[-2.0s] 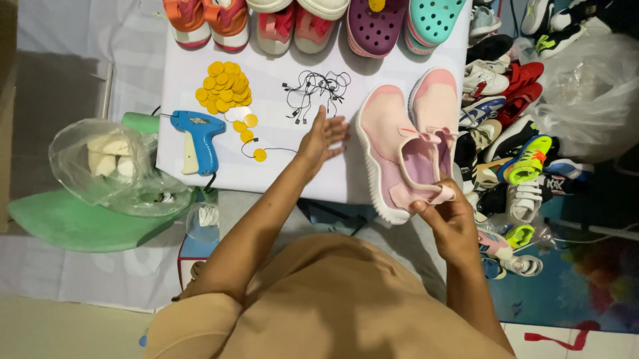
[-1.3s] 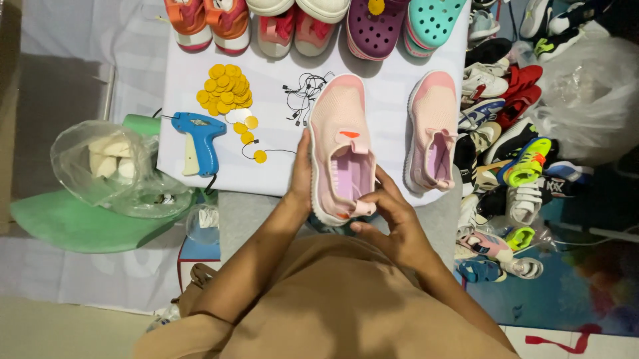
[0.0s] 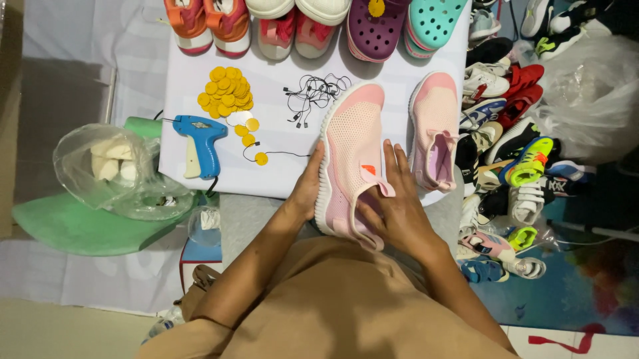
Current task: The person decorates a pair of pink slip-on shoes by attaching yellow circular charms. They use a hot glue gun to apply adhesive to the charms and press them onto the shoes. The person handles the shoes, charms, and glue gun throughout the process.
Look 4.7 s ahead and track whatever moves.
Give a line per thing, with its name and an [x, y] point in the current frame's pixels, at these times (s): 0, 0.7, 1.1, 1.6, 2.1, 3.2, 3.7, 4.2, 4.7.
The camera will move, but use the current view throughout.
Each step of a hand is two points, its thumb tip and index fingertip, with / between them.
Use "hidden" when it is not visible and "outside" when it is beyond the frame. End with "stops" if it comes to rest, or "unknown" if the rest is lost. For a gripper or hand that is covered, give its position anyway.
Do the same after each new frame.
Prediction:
left hand: [317, 144]/[339, 141] [318, 141]/[347, 140] [317, 146]/[343, 145] [316, 152]/[337, 151] [322, 152]/[342, 152] [345, 172]/[350, 141] [351, 185]/[357, 154] [362, 201]/[365, 182] [358, 210]/[359, 192]
right hand: [359, 202]/[366, 186] [359, 204]/[361, 196] [360, 204]/[364, 194] [366, 205]/[357, 196] [365, 200]/[375, 173] [372, 187]/[370, 169] [369, 192]/[381, 169] [359, 190]/[366, 164] [356, 197]/[364, 165]

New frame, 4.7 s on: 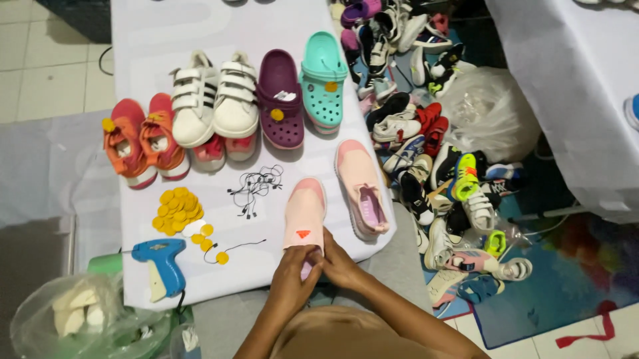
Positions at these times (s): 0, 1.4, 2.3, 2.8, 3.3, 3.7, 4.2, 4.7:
pink slip-on shoe with orange logo: [305, 229] [275, 216] [268, 223] [275, 225] [280, 226] [279, 222] stops
pink slip-on shoe: [361, 189] [358, 187] [313, 212] [349, 195] stops
left hand: [319, 267]/[315, 249] [296, 263]/[288, 246] [289, 251]/[288, 235] [294, 266]/[290, 250] [282, 258]/[280, 245] [282, 239]/[282, 233] [279, 232]/[280, 233] [278, 234]/[278, 235]
right hand: [315, 254]/[316, 223] [355, 240]/[362, 216] [341, 261]/[342, 259] [358, 231]/[365, 233] [353, 239]/[358, 233] [350, 238]/[355, 231] [347, 238]/[353, 226] [348, 235]/[352, 222]

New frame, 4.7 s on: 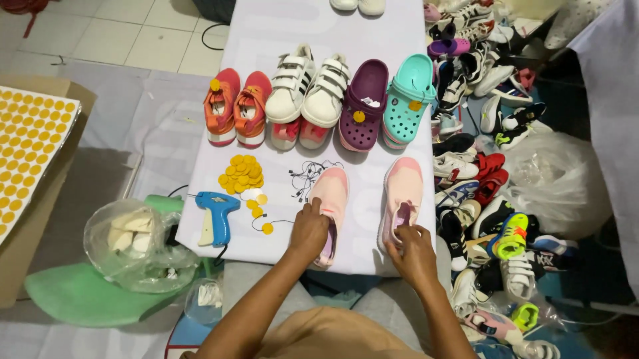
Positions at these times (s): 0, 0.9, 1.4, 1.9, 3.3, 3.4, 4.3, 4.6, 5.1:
pink slip-on shoe with orange logo: [327, 211] [329, 203] [336, 205] [336, 220] [347, 235] [344, 234] [339, 225] [341, 224] [335, 218]
left hand: [323, 223]/[322, 225] [339, 245]/[333, 224] [332, 249]/[332, 223] [319, 243]/[312, 224] [327, 247]/[331, 217] [324, 245]/[331, 217] [312, 230]/[321, 209] [312, 227]/[320, 220] [310, 213]/[320, 207]
right hand: [388, 245]/[395, 235] [349, 188]/[351, 180] [330, 235]/[332, 234] [337, 260]/[337, 242] [350, 257]/[345, 247] [348, 259]/[345, 249] [358, 260]/[356, 251] [364, 257]/[359, 252] [346, 267]/[350, 254]

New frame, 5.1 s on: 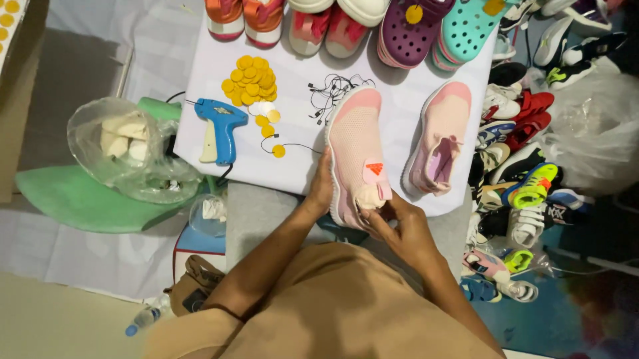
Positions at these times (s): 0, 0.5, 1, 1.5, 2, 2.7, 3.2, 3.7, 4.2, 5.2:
pink slip-on shoe with orange logo: [358, 158] [360, 164] [368, 174] [364, 166] [362, 171] [372, 163] [365, 165] [365, 166] stops
left hand: [329, 148]/[339, 141] [328, 146]/[333, 141] [357, 164]/[350, 160] [365, 193]/[377, 174] [359, 191]/[364, 195] [366, 207]/[380, 183] [351, 200]/[368, 174] [356, 195]/[369, 173] [353, 205]/[369, 171] [350, 200]/[370, 175]
right hand: [366, 216]/[373, 202] [367, 213]/[380, 190] [367, 211]/[380, 176] [368, 202]/[377, 191] [361, 201]/[370, 196] [368, 201]/[370, 207] [365, 207]/[367, 191] [364, 215]/[367, 190] [363, 217]/[368, 199] [362, 215]/[364, 191]

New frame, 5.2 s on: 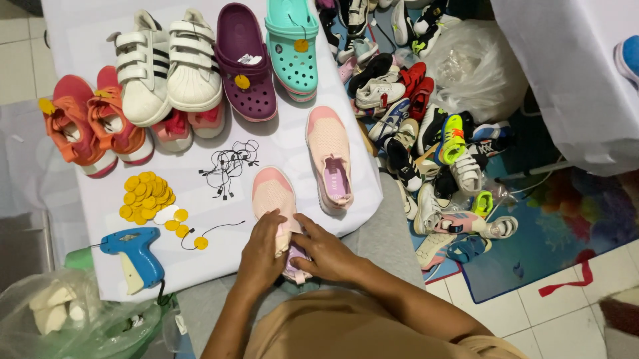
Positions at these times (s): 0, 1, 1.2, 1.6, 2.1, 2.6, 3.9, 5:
pink slip-on shoe with orange logo: [280, 219] [277, 220] [277, 220] [275, 221] [268, 225] [264, 227] stops
left hand: [282, 250]/[286, 221] [289, 256]/[287, 221] [290, 257]/[287, 221] [290, 257]/[287, 220] [289, 261]/[287, 222] [289, 259]/[287, 220] [283, 254]/[288, 223] [269, 234]/[276, 212]

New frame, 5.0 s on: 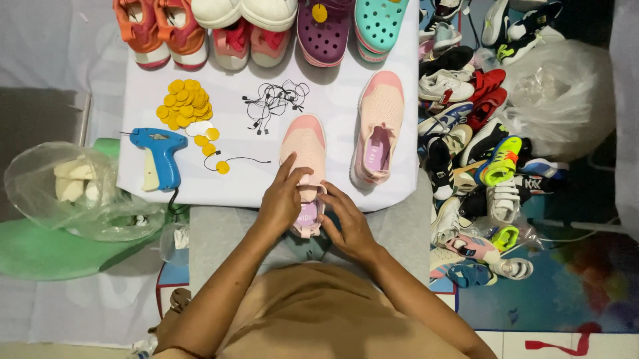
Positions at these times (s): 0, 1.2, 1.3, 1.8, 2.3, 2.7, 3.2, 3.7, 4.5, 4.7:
pink slip-on shoe with orange logo: [305, 174] [300, 173] [299, 172] [308, 166] [296, 172] [301, 173] [262, 179] stops
blue glue/tagging gun: [160, 155] [160, 155] [160, 155] [160, 155] [160, 155] [162, 142] [194, 144] [327, 181] stops
left hand: [295, 191]/[310, 172] [294, 189]/[302, 158] [294, 187]/[304, 157] [308, 172]/[322, 148] [284, 165]/[285, 148] [210, 161]/[163, 145] [240, 169]/[196, 140] [284, 195]/[289, 175] [214, 151]/[215, 146] [213, 159]/[206, 150]
right hand: [319, 214]/[317, 196] [320, 219]/[335, 179] [321, 219]/[338, 177] [330, 209]/[349, 173] [336, 204]/[343, 177] [344, 193]/[349, 173] [325, 191]/[322, 161] [334, 181]/[325, 163] [341, 179]/[322, 163] [340, 178]/[323, 165]

